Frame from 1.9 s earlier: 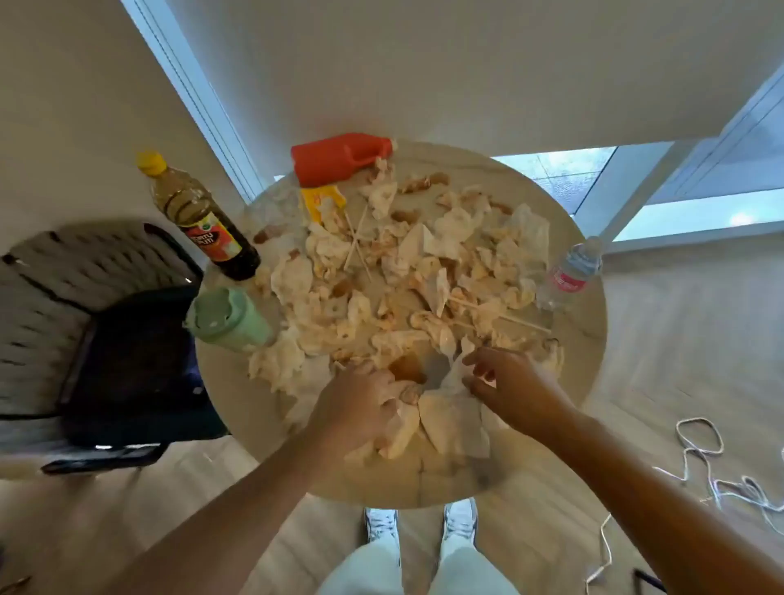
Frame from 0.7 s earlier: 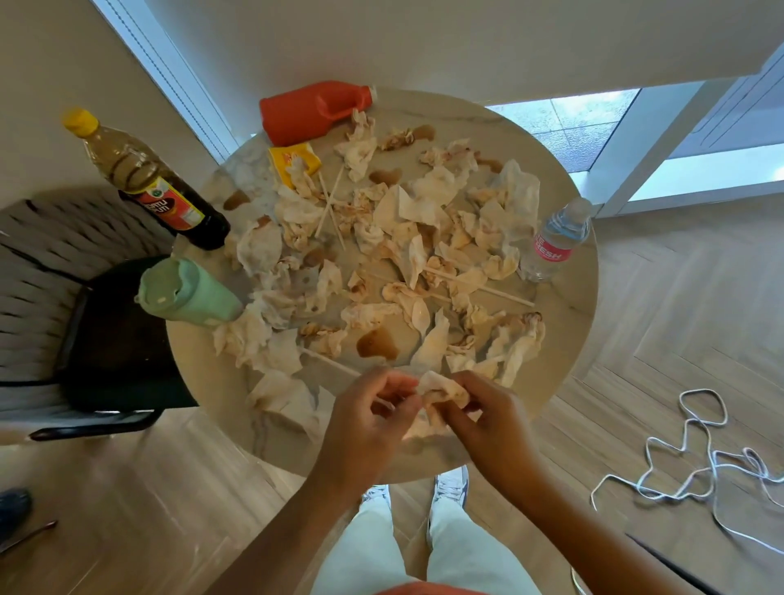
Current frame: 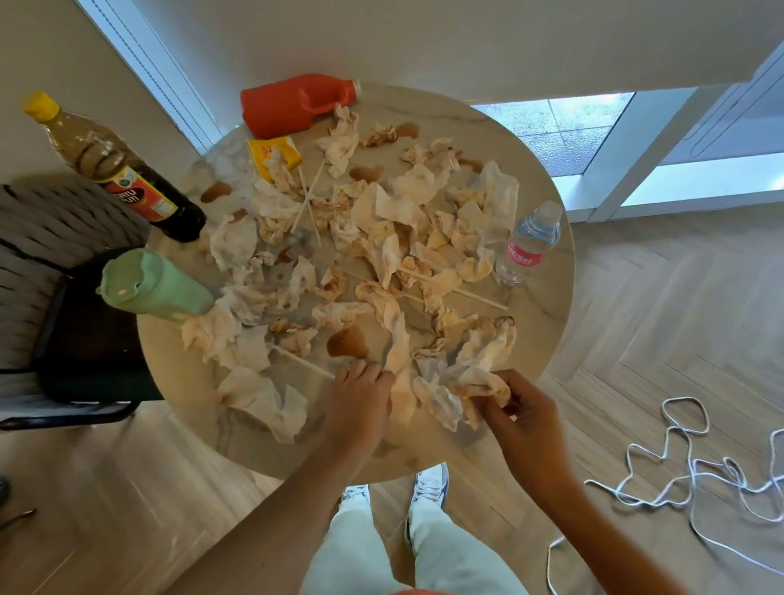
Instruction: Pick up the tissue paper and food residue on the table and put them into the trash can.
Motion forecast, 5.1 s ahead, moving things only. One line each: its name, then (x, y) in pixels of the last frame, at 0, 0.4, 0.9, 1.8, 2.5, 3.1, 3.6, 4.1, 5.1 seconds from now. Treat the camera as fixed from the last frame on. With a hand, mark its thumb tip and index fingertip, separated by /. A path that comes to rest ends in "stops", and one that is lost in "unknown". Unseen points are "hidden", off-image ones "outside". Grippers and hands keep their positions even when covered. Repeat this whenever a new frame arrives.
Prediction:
stained crumpled tissue: (485, 386) (481, 376) (576, 365) (745, 266) (605, 219) (537, 267) (513, 285) hidden hidden
flat white tissue: (399, 378) (379, 344) (400, 354) (663, 308) (600, 262) (538, 288) (517, 301) hidden hidden
left hand: (386, 407)/(391, 388) (364, 388)/(363, 379) (383, 367)/(379, 367) (639, 321)/(643, 327) (593, 276)/(601, 279) (536, 299)/(540, 298) (521, 305)/(511, 309) (599, 244)/(584, 242) (510, 338)/(481, 336)
right hand: (477, 397)/(469, 389) (470, 383)/(465, 374) (557, 369)/(557, 376) (731, 268)/(741, 262) (604, 224)/(606, 224) (539, 270)/(542, 272) (522, 285)/(513, 279) (586, 221)/(576, 219) (577, 202)/(565, 203)

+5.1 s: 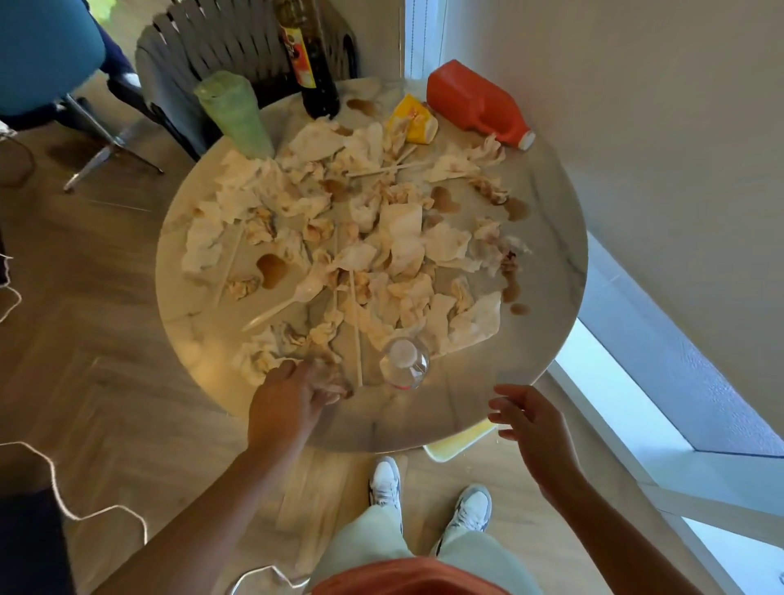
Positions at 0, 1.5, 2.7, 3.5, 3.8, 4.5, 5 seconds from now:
brown-tipped crumpled tissue: (321, 378) (374, 407) (407, 448) (506, 485) (536, 461) (481, 412) hidden
ragged white tissue: (261, 353) (261, 353) (277, 338) (426, 480) (508, 466) hidden hidden
left hand: (328, 400)/(317, 371) (346, 417)/(346, 387) (281, 350)/(270, 332) (419, 493)/(415, 487) (500, 469)/(501, 481) unknown
right hand: (500, 402)/(493, 390) (393, 422)/(389, 416) (410, 445)/(413, 440) (512, 481)/(512, 478) (532, 455)/(539, 454) (481, 414)/(483, 411) (499, 420)/(501, 411)

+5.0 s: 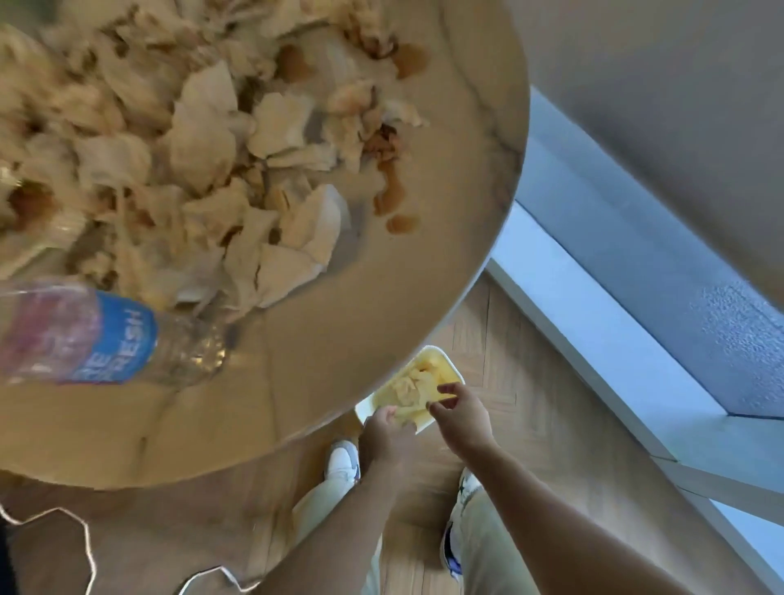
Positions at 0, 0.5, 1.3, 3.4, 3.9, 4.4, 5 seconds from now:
broad white tissue: (306, 245) (306, 245) (313, 267) (423, 406) hidden hidden hidden
small stained tissue wad: (288, 196) (288, 196) (288, 196) (451, 385) (442, 388) hidden hidden
left hand: (411, 421)/(401, 410) (414, 448)/(425, 444) (291, 329)/(283, 340) (415, 404)/(416, 411) unknown
right hand: (430, 401)/(436, 387) (480, 391)/(477, 372) (392, 222)/(380, 215) (457, 373)/(458, 372) (448, 376)/(448, 373) (448, 380)/(448, 374) (450, 376)/(448, 367)

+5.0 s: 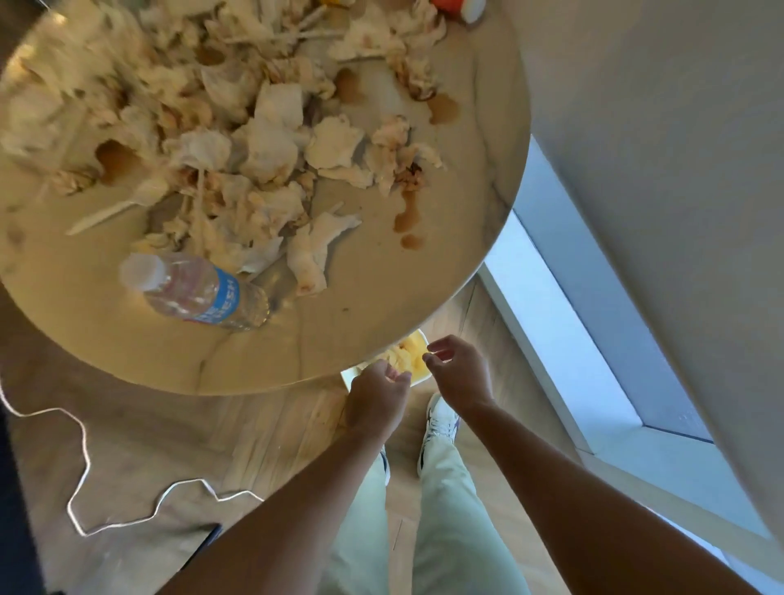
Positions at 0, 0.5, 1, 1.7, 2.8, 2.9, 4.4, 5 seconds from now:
long twisted tissue: (315, 247) (315, 247) (324, 228) (385, 283) (406, 302) (406, 299) (427, 358) hidden
crumpled white tissue: (272, 211) (272, 211) (272, 211) (272, 211) (254, 207) (259, 204) (411, 372) hidden
left hand: (406, 370)/(398, 380) (355, 333)/(349, 339) (336, 250)/(296, 229) (364, 296)/(368, 284) (276, 244)/(279, 236) (281, 231)/(283, 229) (400, 364)/(406, 359) (395, 367)/(390, 358)
right hand: (425, 355)/(426, 348) (415, 356)/(414, 357) (416, 344)/(409, 346) (403, 273)/(402, 245) (399, 292)/(398, 291) (401, 290)/(401, 290) (431, 355)/(428, 351) (418, 359)/(420, 352)

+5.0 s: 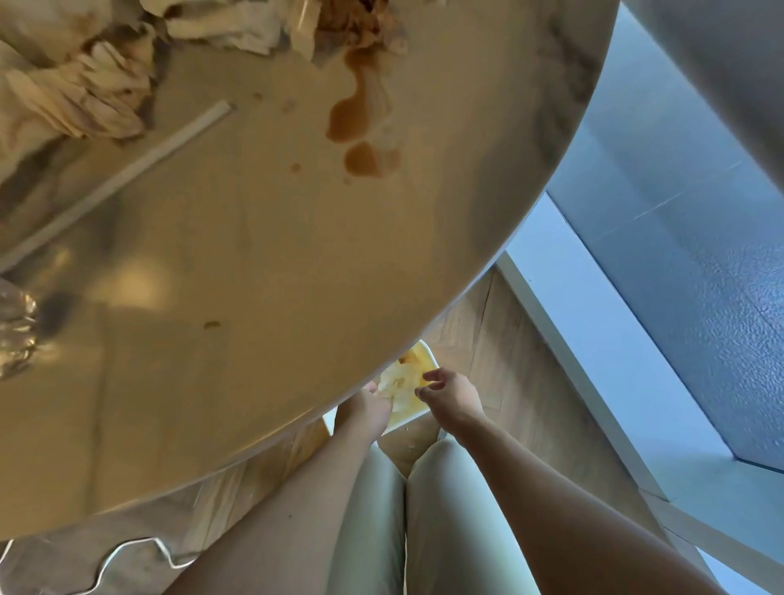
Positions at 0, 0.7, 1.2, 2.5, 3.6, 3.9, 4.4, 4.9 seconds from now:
white plastic straw: (116, 184) (116, 184) (116, 184) (293, 223) (392, 277) (436, 291) (543, 389) (459, 386)
wrinkled brown-stained tissue: (92, 88) (92, 88) (92, 88) (92, 88) (138, 81) (240, 135) (444, 462) (370, 410)
left hand: (384, 401)/(378, 386) (389, 446)/(377, 403) (250, 449)/(264, 463) (247, 122)/(226, 107) (122, 98)/(103, 105) (179, 193)/(144, 171) (393, 468)/(388, 490) (352, 412)/(351, 423)
right hand: (418, 388)/(422, 376) (410, 416)/(406, 402) (368, 409)/(336, 405) (273, 226)/(300, 202) (371, 246)/(366, 260) (426, 271)/(425, 280) (516, 396)/(516, 408) (440, 391)/(437, 403)

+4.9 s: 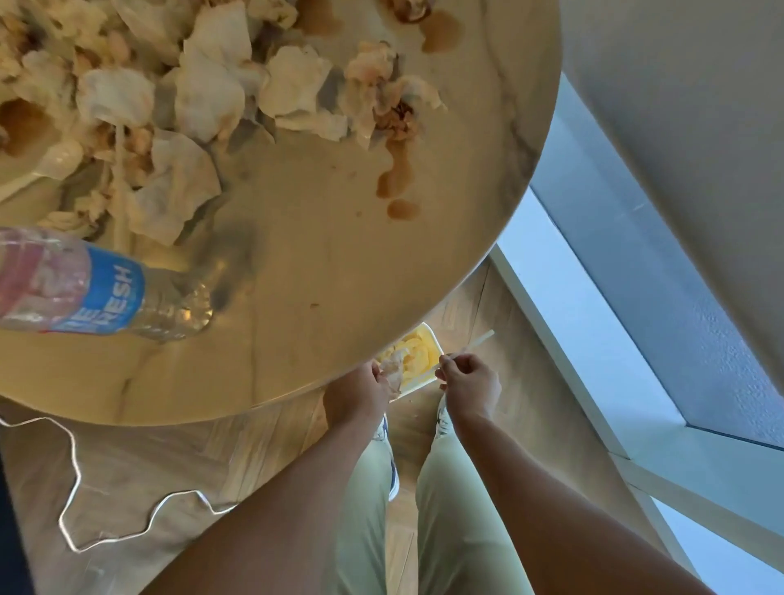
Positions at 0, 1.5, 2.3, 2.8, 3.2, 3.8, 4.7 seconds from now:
clear plastic water bottle: (80, 288) (80, 288) outside outside outside stops
folded white tissue: (172, 186) (172, 186) (172, 186) (172, 186) (172, 186) (225, 162) (258, 221)
left hand: (378, 372)/(378, 379) (323, 385)/(314, 394) (31, 267)/outside outside (14, 264)/outside (206, 213)/(216, 208) (73, 249)/(67, 228)
right hand: (442, 358)/(439, 365) (376, 355)/(372, 364) (254, 298)/(253, 307) (262, 288)/(259, 297) (271, 273)/(268, 287) (283, 255)/(283, 271) (259, 235)/(251, 240)

